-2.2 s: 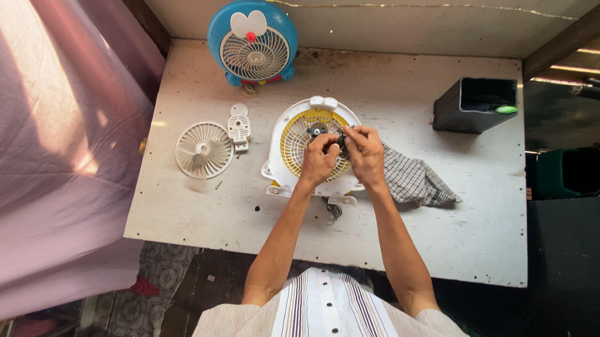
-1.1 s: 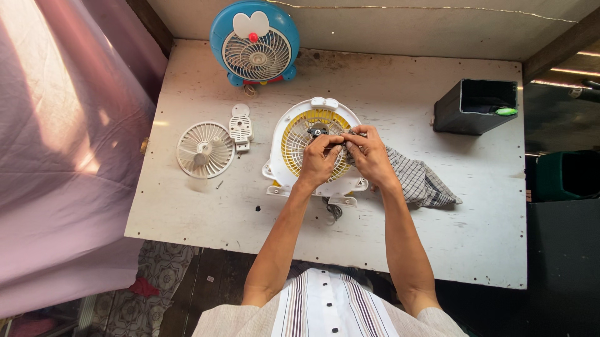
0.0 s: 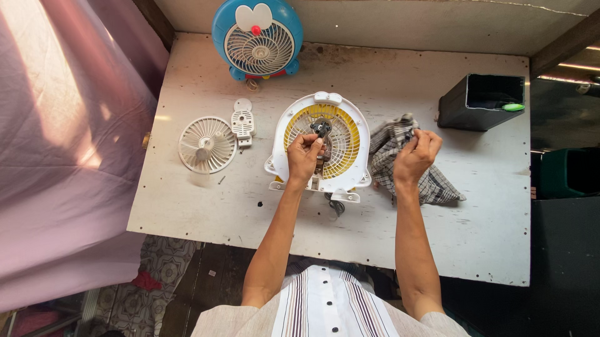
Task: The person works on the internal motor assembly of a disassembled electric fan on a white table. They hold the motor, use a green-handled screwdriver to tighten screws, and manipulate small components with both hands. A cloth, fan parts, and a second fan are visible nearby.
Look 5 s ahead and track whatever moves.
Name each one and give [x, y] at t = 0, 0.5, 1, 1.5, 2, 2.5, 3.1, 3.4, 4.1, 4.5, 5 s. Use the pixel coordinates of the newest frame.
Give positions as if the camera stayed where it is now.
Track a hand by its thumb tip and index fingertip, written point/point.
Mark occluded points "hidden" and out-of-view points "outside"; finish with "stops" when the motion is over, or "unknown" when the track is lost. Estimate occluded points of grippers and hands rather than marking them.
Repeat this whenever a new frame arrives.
black motor end bracket: [319, 139] [327, 138] [330, 143] [324, 156] stops
left hand: [320, 139]/[319, 138] [323, 144]/[324, 140] [314, 161]/[319, 140] [316, 148]/[321, 138] [314, 149]/[322, 136] [323, 166]/[320, 141] [319, 162]/[319, 140] [319, 160]/[318, 140] [319, 161]/[319, 141] [315, 157]/[318, 139] [314, 158]/[319, 141]
right hand: [415, 127]/[415, 121] [327, 141]/[327, 135] [330, 146]/[330, 137] [331, 153]/[332, 148] [330, 152]/[330, 148] [331, 149]/[332, 145] [329, 154]/[335, 142] stops

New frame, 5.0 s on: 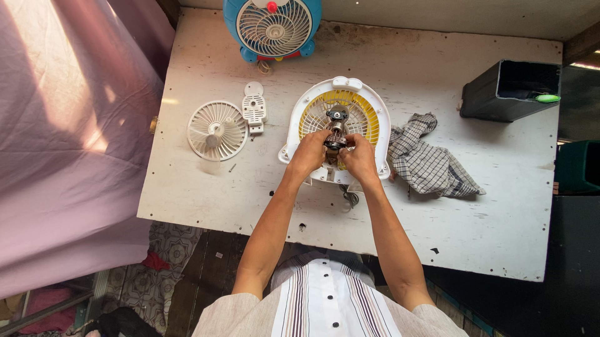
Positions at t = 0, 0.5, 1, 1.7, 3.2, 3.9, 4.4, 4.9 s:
right hand: [340, 148]/[344, 136] [341, 147]/[341, 131] [341, 147]/[342, 133] [350, 129]/[347, 125] [334, 129]/[335, 121] stops

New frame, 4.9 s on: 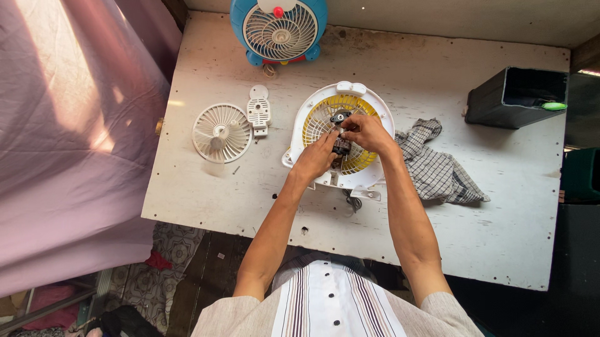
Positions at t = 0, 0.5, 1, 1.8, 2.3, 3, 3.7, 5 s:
black motor end bracket: [339, 118] [339, 118] [339, 118] [339, 118] [339, 118] [339, 118] [340, 119] [343, 137]
right hand: [338, 134]/[338, 124] [337, 135]/[337, 127] [340, 145]/[337, 127] [336, 158]/[334, 129] [337, 157]/[335, 139] [342, 163]/[343, 144] [344, 117]/[345, 106] [346, 139]/[340, 132]

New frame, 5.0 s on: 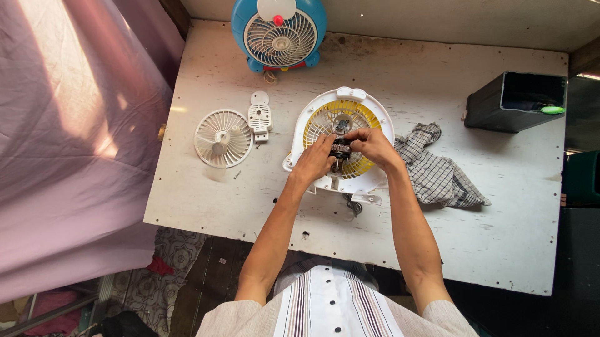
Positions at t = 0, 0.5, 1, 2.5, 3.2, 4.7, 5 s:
left hand: [334, 160]/[333, 135] [333, 161]/[332, 135] [334, 164]/[333, 149] [333, 164]/[334, 143] [331, 162]/[333, 143] [339, 134]/[339, 126] [337, 132]/[339, 127]
right hand: [345, 143]/[339, 136] [342, 141]/[338, 138] [342, 146]/[338, 141] [343, 160]/[339, 143] [342, 160]/[342, 145] [351, 121]/[341, 130] [353, 128]/[340, 127]

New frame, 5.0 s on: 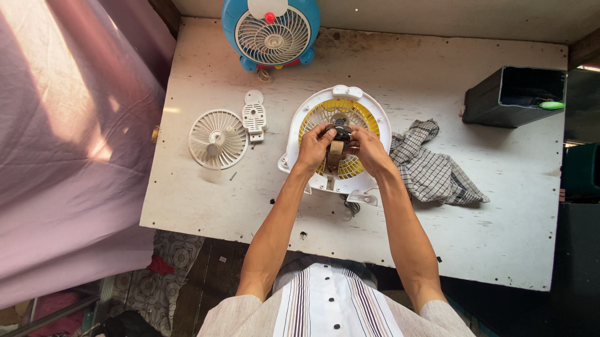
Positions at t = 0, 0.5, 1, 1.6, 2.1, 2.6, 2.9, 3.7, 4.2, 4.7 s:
checkered cloth: [432, 170] [432, 170] [432, 170] [432, 170] [432, 170] [432, 170] [446, 167] [460, 168] stops
fan motor: [338, 141] [338, 142] [338, 144] [342, 143] [352, 143] [370, 145] [386, 148] [392, 145] [378, 143] [348, 138]
white fan housing with grille: [338, 139] [338, 139] [338, 139] [338, 139] [338, 139] [345, 141] [353, 141] [355, 139] [351, 140] [347, 142]
black motor end bracket: [340, 133] [340, 134] [340, 135] [342, 134] [354, 136] [374, 138] [390, 141] [395, 138] [381, 137] [350, 131]
left hand: [334, 130]/[336, 125] [334, 132]/[337, 126] [335, 134]/[339, 126] [338, 135]/[339, 126] [348, 134]/[349, 127] [370, 136]/[376, 132] [387, 139]/[392, 137] [391, 136]/[397, 135] [377, 135]/[381, 129] [344, 129]/[349, 124]
right hand: [349, 127]/[336, 125] [340, 133]/[339, 122] [341, 134]/[338, 122] [344, 134]/[345, 119] [372, 140]/[371, 124] [397, 161]/[415, 136] [435, 153]/[445, 141] [436, 153]/[447, 151] [422, 160]/[436, 159] [429, 143]/[441, 142]

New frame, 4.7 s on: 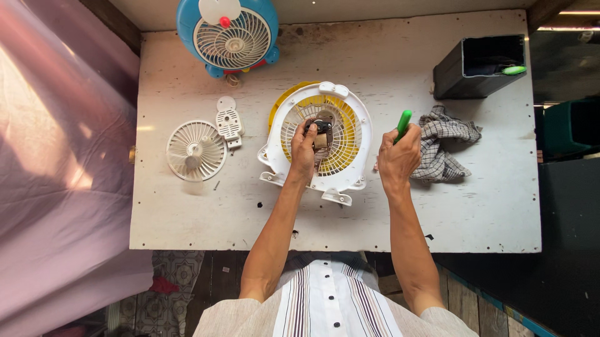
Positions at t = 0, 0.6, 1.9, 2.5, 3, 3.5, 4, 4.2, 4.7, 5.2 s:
green-handled screwdriver: [401, 129] [347, 145] [339, 146] stops
left hand: [312, 126]/[318, 120] [305, 131]/[306, 123] stops
right hand: [395, 127]/[406, 125] [342, 147]/[365, 139] [331, 146]/[347, 148] [336, 144]/[353, 150] [333, 145]/[351, 147] [338, 147]/[353, 149] [339, 148]/[353, 149] [339, 152]/[354, 147] [338, 152]/[348, 146] [337, 151]/[348, 146]

